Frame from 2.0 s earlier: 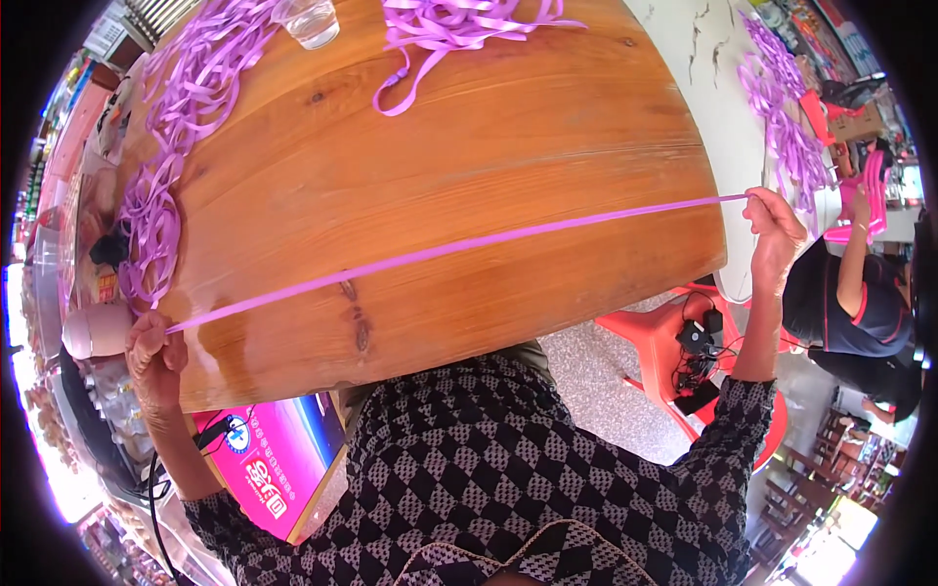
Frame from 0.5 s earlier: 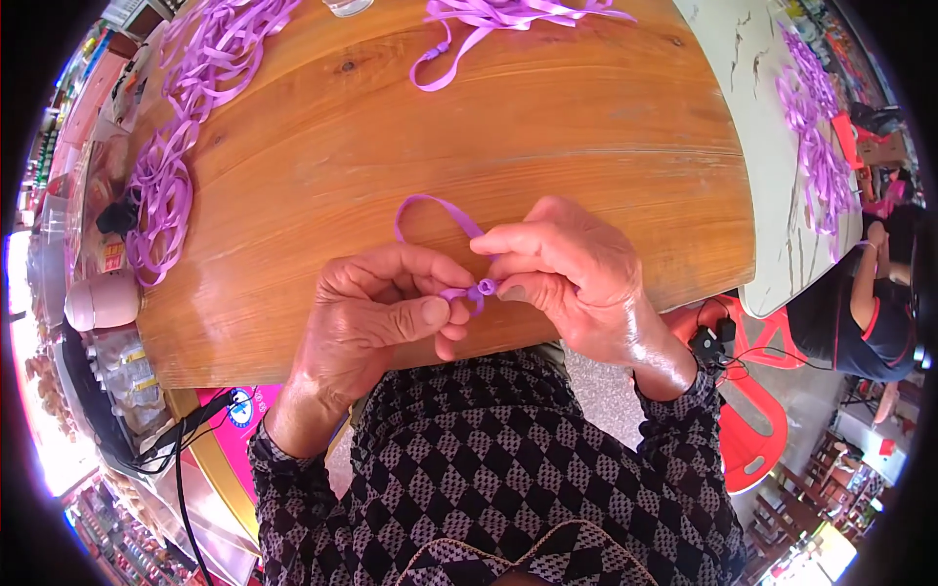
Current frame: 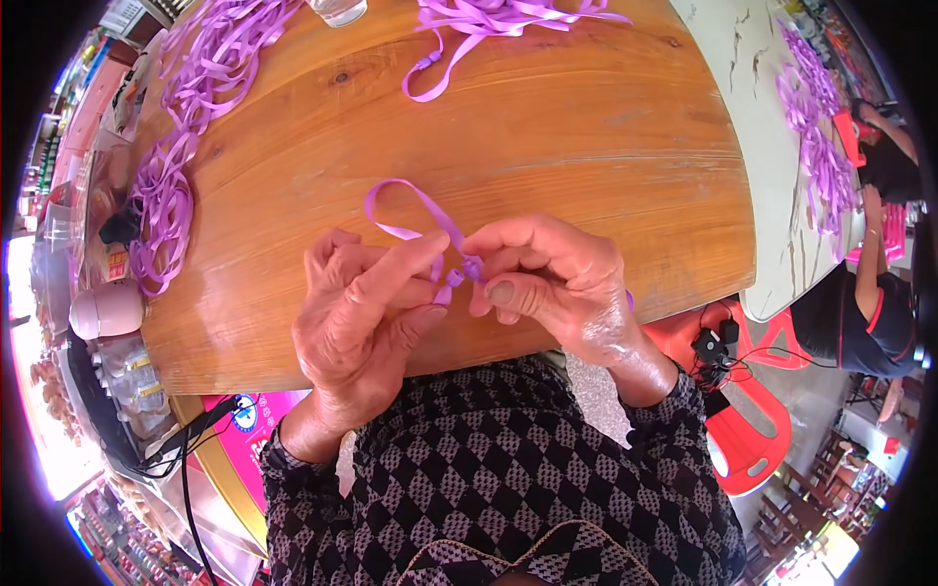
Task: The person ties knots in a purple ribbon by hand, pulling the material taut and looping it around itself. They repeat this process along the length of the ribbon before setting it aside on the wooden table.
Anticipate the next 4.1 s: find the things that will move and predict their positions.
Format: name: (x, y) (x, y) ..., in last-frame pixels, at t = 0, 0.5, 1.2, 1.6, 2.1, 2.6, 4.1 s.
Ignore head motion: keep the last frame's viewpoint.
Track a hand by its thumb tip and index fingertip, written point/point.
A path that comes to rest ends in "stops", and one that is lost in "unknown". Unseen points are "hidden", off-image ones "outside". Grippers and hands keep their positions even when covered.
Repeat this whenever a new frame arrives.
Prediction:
purple ribbon: (444, 220) (461, 231) (465, 253) stops
left hand: (446, 322)/(430, 247) (465, 327)/(459, 291) (466, 300)/(462, 297) (466, 306)/(462, 290) (471, 313)/(471, 288) (467, 315)/(462, 302) (474, 327)/(468, 312)
right hand: (486, 295)/(473, 243) (478, 325)/(478, 291) (502, 303)/(508, 285) (502, 307)/(512, 288) (498, 308)/(504, 286) (487, 318)/(503, 307) (491, 323)/(504, 314)

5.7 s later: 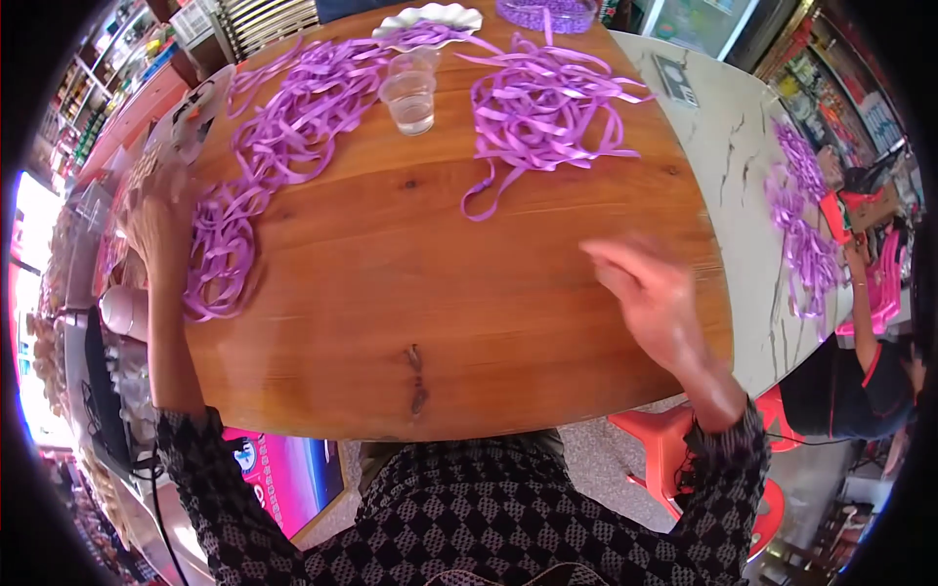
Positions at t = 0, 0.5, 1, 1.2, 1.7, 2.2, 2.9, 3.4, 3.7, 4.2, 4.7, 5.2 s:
purple ribbon: (500, 190) (521, 265) (487, 395) (500, 412) (487, 314) (482, 339) (501, 377) (491, 379) (492, 383) (499, 375) (520, 373) (512, 380)
left hand: (186, 180)/(177, 162) (481, 310)/(485, 268) (434, 378)/(437, 377) (458, 365)/(459, 369) (384, 294)/(390, 322) (412, 315)/(413, 344) (522, 383)/(513, 387) (496, 383)/(494, 366) (484, 379)/(482, 380) (488, 367)/(489, 375) (515, 357)/(521, 345) (469, 353)/(466, 309)
right hand: (602, 274)/(592, 255) (500, 342)/(500, 331) (550, 410)/(554, 396) (535, 375)/(545, 319) (598, 342)/(598, 334) (555, 360)/(560, 349) (520, 367)/(522, 355) (516, 376)/(503, 371) (511, 385)/(511, 377) (526, 400)/(531, 371) (539, 393)/(548, 391) (537, 390)/(548, 386)

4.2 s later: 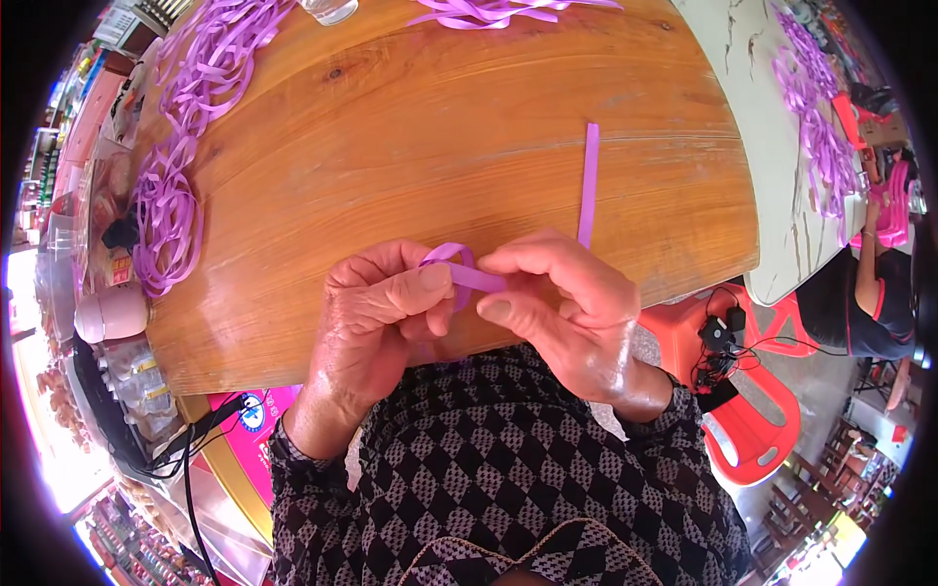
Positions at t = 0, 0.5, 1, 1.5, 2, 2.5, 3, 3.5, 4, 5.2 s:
purple ribbon: (462, 274) (490, 269) (485, 278) (496, 267) (520, 282) (484, 292) (457, 293) (506, 294) (509, 304) (503, 302)
left hand: (438, 266)/(445, 277) (465, 248)/(477, 231) (414, 253)/(395, 195) (485, 281)/(482, 266) (500, 270)/(504, 264) (455, 295)/(447, 283) (517, 308)/(499, 247) (490, 284)/(487, 288) (494, 299)/(496, 298) (497, 294)/(492, 300)
right hand: (495, 305)/(496, 265) (511, 294)/(523, 290) (510, 290)/(523, 283) (516, 278)/(526, 261) (492, 300)/(499, 228) (513, 294)/(526, 272) (497, 319)/(506, 290) (508, 315)/(511, 263) (505, 316)/(509, 290) (520, 302)/(524, 288)

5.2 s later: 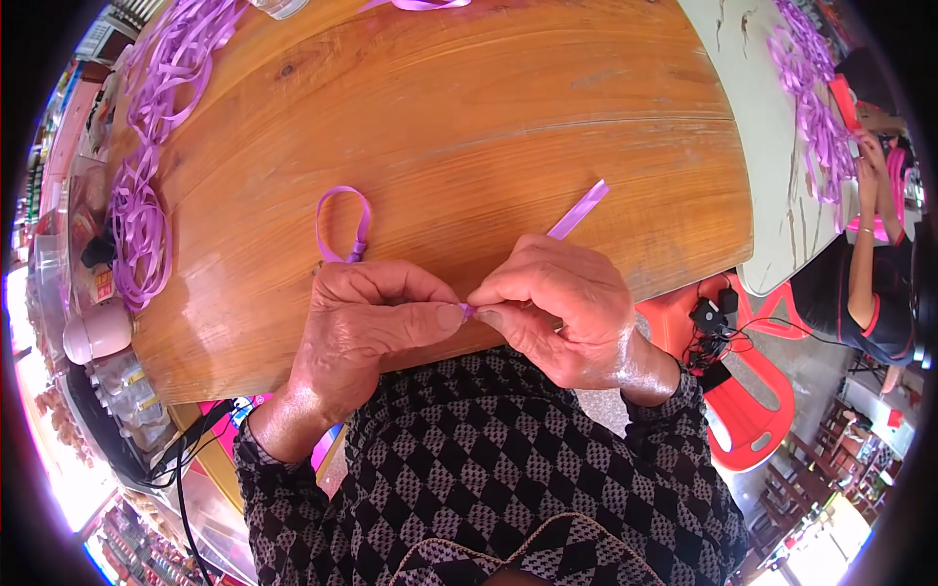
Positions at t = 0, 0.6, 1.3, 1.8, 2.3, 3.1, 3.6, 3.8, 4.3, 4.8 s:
purple ribbon: (466, 309) (469, 305) (498, 308) (481, 329) (478, 387) (428, 329) (457, 287) (444, 335) (440, 323) (459, 329)
left hand: (459, 302)/(456, 307) (455, 300)/(457, 304) (479, 302)/(479, 302) (464, 336)/(460, 336) (463, 390)/(454, 385) (439, 321)/(435, 250) (446, 285)/(467, 266) (483, 356)/(488, 318) (471, 320)/(466, 298) (454, 322)/(454, 327)
right hand: (485, 308)/(487, 295) (496, 299)/(495, 298) (477, 329)/(475, 272) (491, 347)/(507, 324) (496, 398)/(511, 386) (567, 272)/(568, 267) (497, 360)/(471, 342) (482, 326)/(496, 292) (483, 297)/(478, 280) (476, 318)/(478, 278)

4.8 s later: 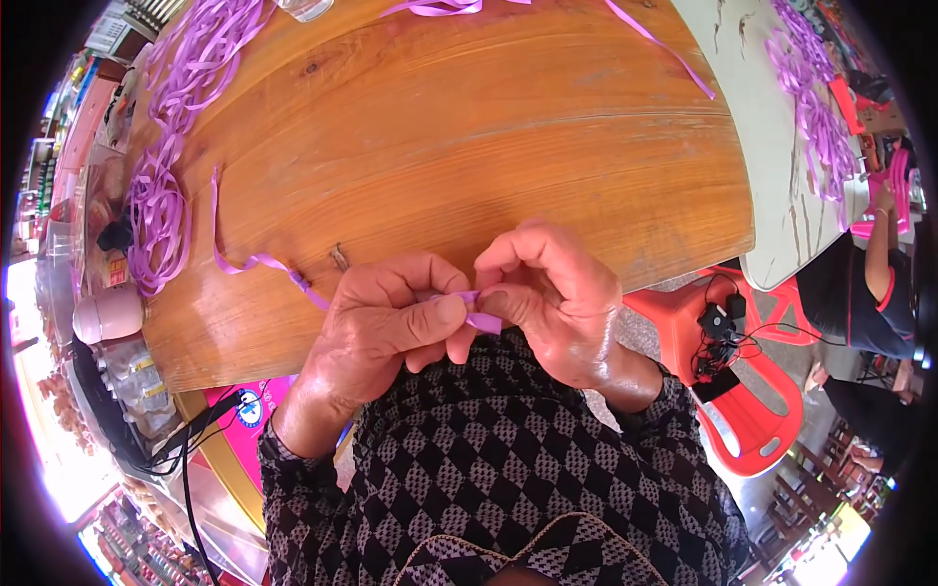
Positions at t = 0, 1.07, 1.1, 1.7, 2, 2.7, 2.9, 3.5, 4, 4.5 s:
purple ribbon: (469, 305) (431, 292) (428, 289) (493, 281) (503, 276) (510, 287) (505, 284) (510, 291) (493, 285) (497, 287)
left hand: (465, 293)/(464, 305) (393, 291)/(373, 230) (411, 296)/(386, 229) (492, 291)/(493, 275) (484, 281)/(486, 271) (491, 258)/(496, 262) (482, 277)/(484, 272) (495, 297)/(494, 293) (483, 278)/(482, 287) (484, 279)/(485, 286)
right hand: (485, 296)/(488, 258) (519, 305)/(534, 300) (523, 303)/(537, 298) (527, 267)/(539, 271) (526, 273)/(545, 262) (492, 301)/(501, 241) (504, 297)/(504, 260) (505, 303)/(512, 262) (519, 297)/(532, 250) (507, 293)/(515, 268)

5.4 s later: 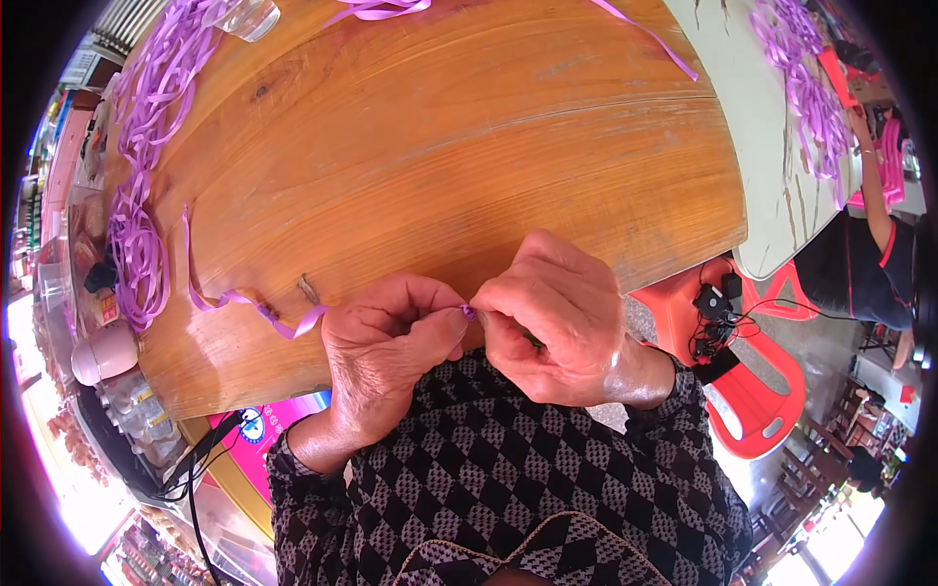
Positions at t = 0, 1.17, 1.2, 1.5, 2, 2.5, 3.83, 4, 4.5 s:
purple ribbon: (466, 311) (476, 316) (475, 318) (466, 328) (479, 313) (485, 318) (474, 328) stops
left hand: (457, 313)/(455, 309) (461, 307)/(461, 310) (460, 309)/(460, 312) (452, 324)/(443, 316) (472, 311)/(469, 314) (481, 319)/(475, 324) (470, 330)/(469, 320) (485, 341)/(471, 327) (470, 335)/(460, 328)
right hand: (506, 301)/(490, 297) (478, 333)/(477, 292) (478, 334)/(480, 296) (494, 326)/(499, 313) (519, 303)/(511, 283) (519, 300)/(509, 308) (525, 317)/(523, 326) (521, 319)/(519, 327) (500, 326)/(501, 314)

